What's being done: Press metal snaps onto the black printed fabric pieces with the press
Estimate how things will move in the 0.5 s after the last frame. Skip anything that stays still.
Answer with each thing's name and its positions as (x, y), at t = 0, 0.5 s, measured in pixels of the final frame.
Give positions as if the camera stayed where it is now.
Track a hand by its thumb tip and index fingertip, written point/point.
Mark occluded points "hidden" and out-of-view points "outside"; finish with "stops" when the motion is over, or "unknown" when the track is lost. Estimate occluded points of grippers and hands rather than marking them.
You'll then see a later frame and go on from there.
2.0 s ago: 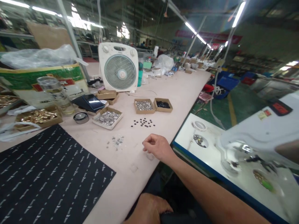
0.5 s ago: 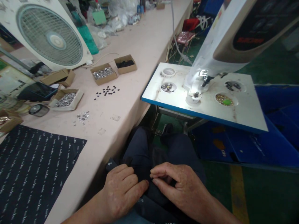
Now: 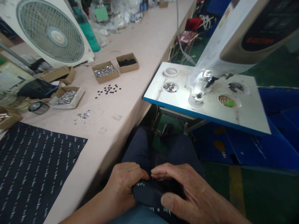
black printed fabric piece: (150, 194) (151, 176)
left hand: (142, 182)/(148, 183) (153, 182)/(145, 182)
right hand: (160, 198)/(151, 178) (161, 178)/(148, 170)

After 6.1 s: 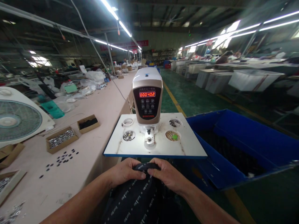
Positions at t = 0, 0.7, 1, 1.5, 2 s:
black printed fabric piece: (140, 196) (140, 170) (145, 165) (147, 164) (150, 165)
left hand: (146, 177)/(143, 176) (150, 146)/(150, 147) (152, 139)/(150, 141) (150, 138)/(149, 139) (149, 137)/(146, 138)
right hand: (148, 170)/(149, 171) (151, 141)/(153, 146) (151, 135)/(153, 138) (151, 133)/(151, 136) (151, 135)/(151, 134)

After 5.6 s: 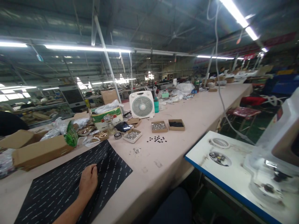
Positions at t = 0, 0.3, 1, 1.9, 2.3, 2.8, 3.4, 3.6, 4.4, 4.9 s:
black printed fabric piece: (79, 185) (138, 194) (173, 217) outside outside outside outside outside hidden hidden
left hand: (95, 167)/(98, 165) (135, 201)/(142, 197) (178, 195)/(172, 158) (172, 211)/(182, 215) (188, 213)/(190, 219) (197, 223)/outside outside outside unknown

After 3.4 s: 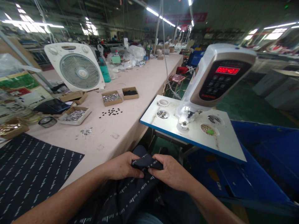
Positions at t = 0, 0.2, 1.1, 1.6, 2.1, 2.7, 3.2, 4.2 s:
black printed fabric piece: (133, 193) (137, 189) hidden hidden hidden (146, 189) (149, 199) (146, 198)
small silver metal snap: hidden hidden hidden (100, 116) (102, 119) (150, 179) (153, 188) (148, 186)
right hand: (151, 170)/(153, 171) (151, 166)/(152, 168) (109, 133)/(107, 132) (102, 116)/(102, 117) (104, 119)/(104, 121) (151, 178)/(151, 178) (155, 190)/(153, 179) (146, 210)/(147, 179)

